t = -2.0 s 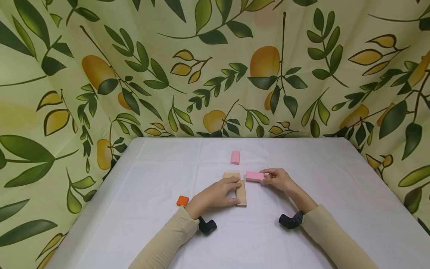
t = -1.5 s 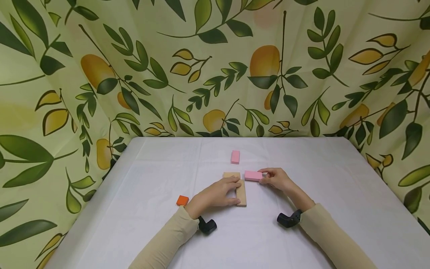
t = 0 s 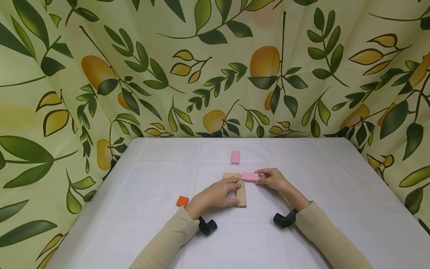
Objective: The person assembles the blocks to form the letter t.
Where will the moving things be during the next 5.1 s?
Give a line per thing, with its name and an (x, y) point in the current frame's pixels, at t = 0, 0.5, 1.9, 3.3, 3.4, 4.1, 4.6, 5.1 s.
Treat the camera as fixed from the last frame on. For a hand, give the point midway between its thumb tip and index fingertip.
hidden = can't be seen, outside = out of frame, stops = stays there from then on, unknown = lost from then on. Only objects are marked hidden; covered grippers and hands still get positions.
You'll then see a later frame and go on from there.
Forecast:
right hand: (258, 178) (257, 179) (257, 179) (249, 163) (249, 162) (247, 161) (244, 158) (240, 156)

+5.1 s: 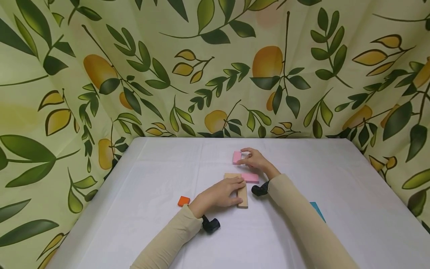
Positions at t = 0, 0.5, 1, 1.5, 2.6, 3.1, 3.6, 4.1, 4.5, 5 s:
right hand: (241, 157) (242, 158) (241, 158) (242, 158) (242, 160) (243, 162) (244, 163) stops

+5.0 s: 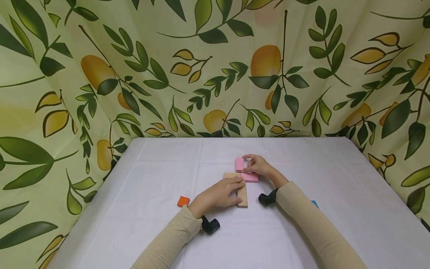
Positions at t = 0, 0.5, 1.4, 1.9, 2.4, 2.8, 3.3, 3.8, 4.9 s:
left hand: (246, 193) (246, 193) (246, 193) (246, 193) (246, 193) (246, 193) (246, 193) (246, 194) (231, 190)
right hand: (245, 165) (245, 164) (245, 165) (245, 165) (244, 166) (245, 166) (245, 165) (248, 164) (246, 176)

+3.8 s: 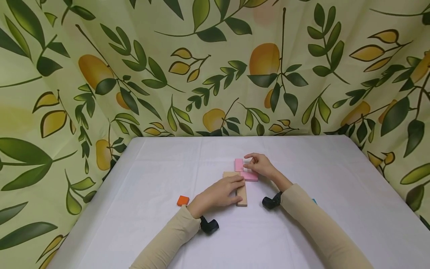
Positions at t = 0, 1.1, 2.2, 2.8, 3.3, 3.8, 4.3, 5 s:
left hand: (246, 193) (231, 189) (205, 189) (195, 194) (188, 196) (183, 201) (182, 203) (182, 204)
right hand: (247, 163) (245, 175) (245, 181) (243, 184) stops

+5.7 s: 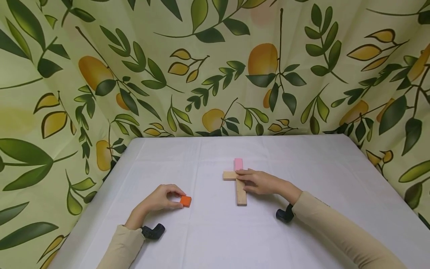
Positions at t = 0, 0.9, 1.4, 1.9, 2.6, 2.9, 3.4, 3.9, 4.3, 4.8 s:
small orange square block: (186, 201) (193, 200) (198, 199) (202, 199) (208, 200) (210, 201) (213, 203) (218, 206) (222, 209) (226, 209)
left hand: (185, 204) (192, 203) (197, 202) (202, 202) (208, 205) (210, 205) (214, 208) (218, 210) (222, 213) (226, 214)

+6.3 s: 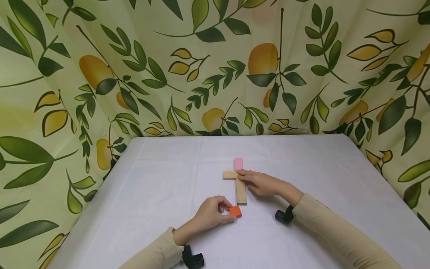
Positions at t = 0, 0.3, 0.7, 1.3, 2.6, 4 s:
small orange square block: (235, 211) (236, 211) (238, 210) (243, 211) stops

